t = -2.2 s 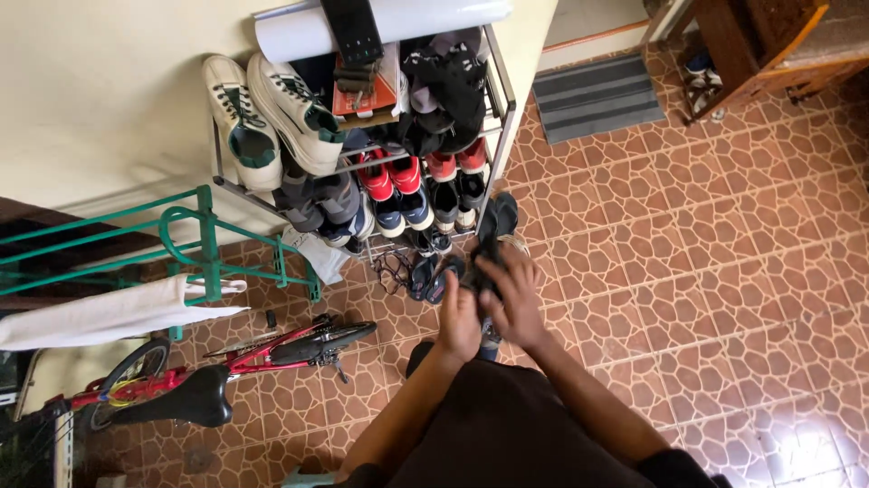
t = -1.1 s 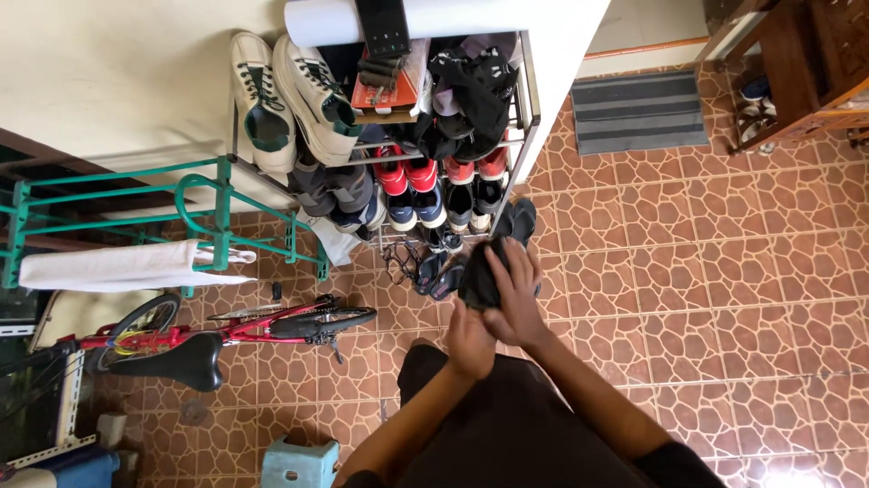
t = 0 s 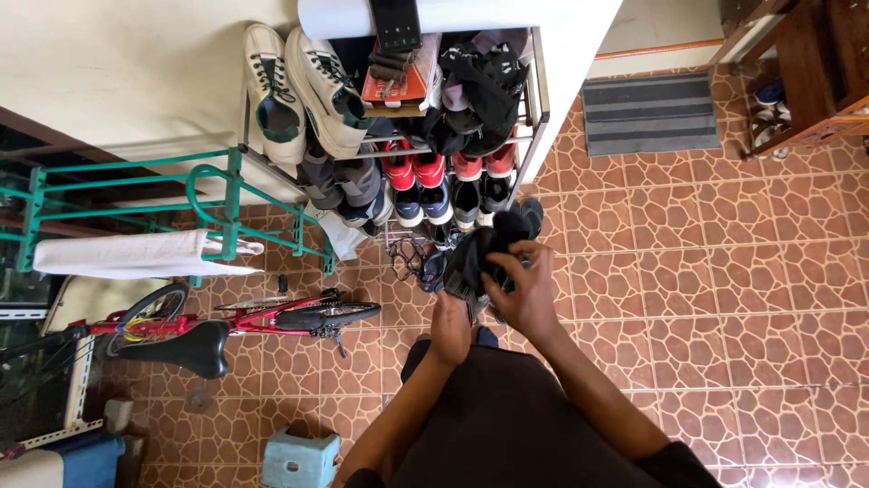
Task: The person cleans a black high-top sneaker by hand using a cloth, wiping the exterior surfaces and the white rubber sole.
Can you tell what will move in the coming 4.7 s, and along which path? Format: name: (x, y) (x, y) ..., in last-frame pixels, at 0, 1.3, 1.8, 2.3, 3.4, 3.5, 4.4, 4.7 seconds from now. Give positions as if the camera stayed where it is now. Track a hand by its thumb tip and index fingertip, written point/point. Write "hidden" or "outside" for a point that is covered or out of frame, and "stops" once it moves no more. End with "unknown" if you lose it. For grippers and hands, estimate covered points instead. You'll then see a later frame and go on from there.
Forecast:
black high-top sneaker: (470, 268) (427, 283) (369, 309) (346, 318) (348, 326) (357, 319) (383, 296) (407, 299)
black cloth: (504, 247) (440, 288) (372, 302) (373, 326) (358, 305) (358, 341) (367, 309) (418, 288)
left hand: (435, 286)/(470, 257) (374, 306)/(430, 280) (304, 335)/(366, 304) (277, 338)/(350, 302) (292, 330)/(359, 312) (283, 325)/(347, 314) (333, 308)/(383, 294) (369, 311)/(417, 291)
right hand: (485, 279)/(493, 255) (436, 311)/(432, 298) (367, 334)/(351, 319) (370, 344)/(356, 332) (347, 351)/(350, 315) (345, 376)/(339, 354) (364, 352)/(364, 316) (397, 339)/(407, 289)

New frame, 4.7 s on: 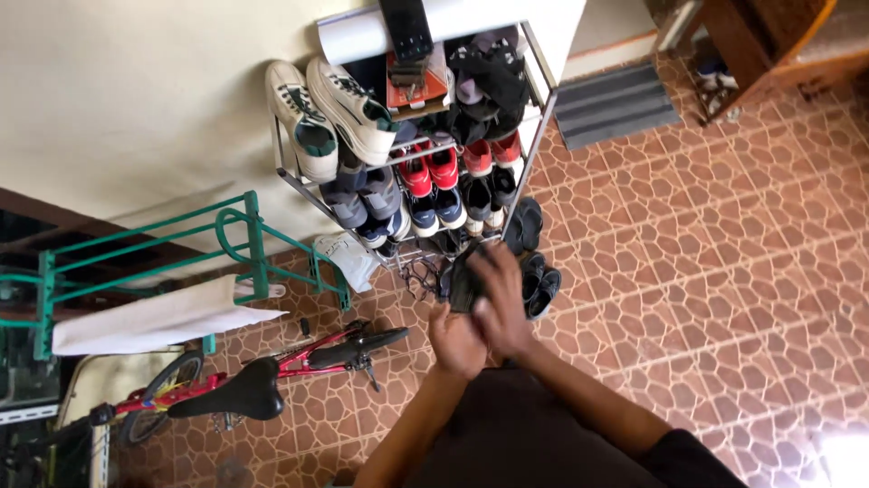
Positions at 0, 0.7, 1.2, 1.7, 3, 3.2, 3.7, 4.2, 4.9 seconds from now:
black high-top sneaker: (467, 282) (514, 243) (517, 231) (514, 230) (520, 246) (537, 275) (525, 322) (480, 339) (432, 322)
black cloth: (481, 263) (499, 261) (532, 248) (534, 243) (527, 230) (531, 256) (526, 285) (511, 319) (486, 373)
left hand: (436, 300)/(473, 274) (468, 273)/(510, 246) (473, 261)/(513, 229) (483, 261)/(510, 239) (512, 269)/(521, 251) (554, 308)/(544, 278) (502, 361)/(508, 309) (473, 411)/(469, 365) (445, 343)/(440, 318)
right hand: (474, 314)/(468, 269) (513, 284)/(502, 257) (543, 259)/(529, 248) (539, 260)/(527, 242) (527, 267)/(524, 242) (535, 258)/(523, 251) (534, 277)/(512, 278) (490, 323)/(466, 328) (495, 356)/(477, 349)

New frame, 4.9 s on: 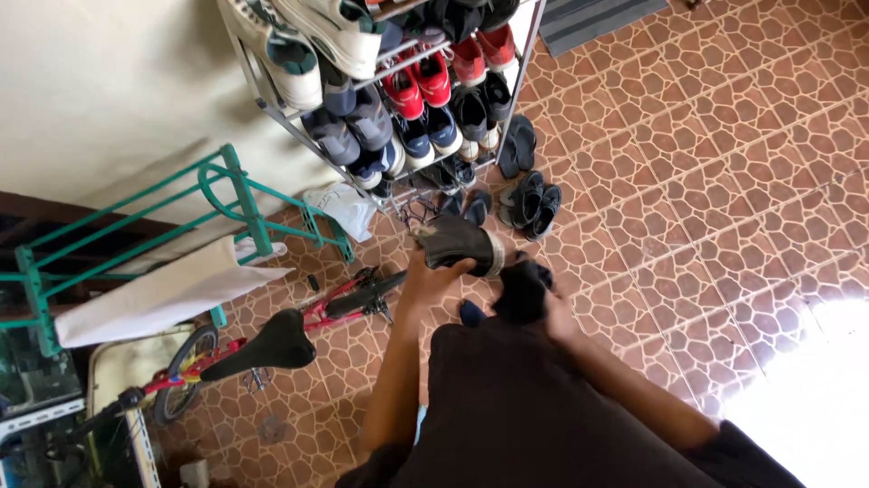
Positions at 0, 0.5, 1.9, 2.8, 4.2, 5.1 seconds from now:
black high-top sneaker: (462, 247) (460, 281) (535, 175) (574, 196) (554, 150) (544, 156)
black cloth: (523, 290) (456, 299) (566, 225) (579, 181) (652, 177) (560, 176)
left hand: (478, 266)/(469, 242) (441, 329)/(451, 283) (553, 190)/(544, 179) (582, 210)/(575, 182) (551, 157)/(554, 161) (502, 165)/(529, 148)
right hand: (532, 271)/(510, 268) (477, 298)/(457, 290) (579, 230)/(585, 226) (586, 197)/(571, 174) (663, 144)/(620, 155) (561, 203)/(561, 183)

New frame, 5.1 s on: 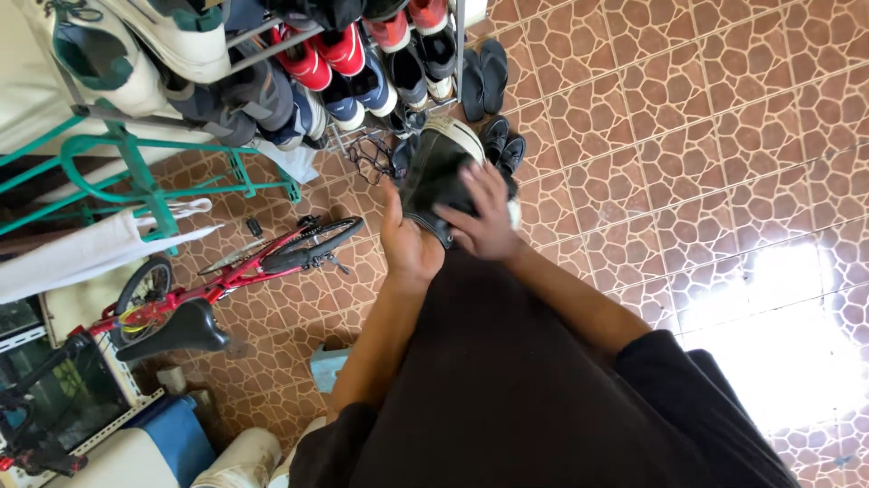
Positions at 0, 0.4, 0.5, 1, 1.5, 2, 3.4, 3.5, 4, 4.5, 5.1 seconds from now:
black high-top sneaker: (437, 176) (423, 199) (427, 207) (408, 236) (352, 268) (330, 308) (369, 321) (362, 300) (417, 275) (419, 228) (393, 209)
black cloth: (459, 198) (481, 232) (476, 227) (407, 272) (336, 305) (376, 346) (346, 289) (363, 295) (387, 244) (497, 234) hidden
left hand: (385, 186)/(423, 164) (374, 204)/(408, 185) (380, 210)/(413, 192) (364, 240)/(396, 226) (312, 283)/(336, 259) (283, 308)/(315, 286) (326, 297)/(356, 282) (320, 289)/(353, 275) (372, 239)/(406, 226) (408, 231)/(415, 216) (455, 244)/(445, 244)
right hand: (459, 226)/(455, 210) (485, 253)/(493, 245) (467, 243)/(482, 240) (395, 274)/(402, 262) (354, 323)/(353, 300) (374, 332)/(389, 328) (358, 318)/(358, 298) (366, 319)/(366, 301) (405, 258)/(403, 252) (489, 241)/(487, 217) (449, 262)/(457, 246)

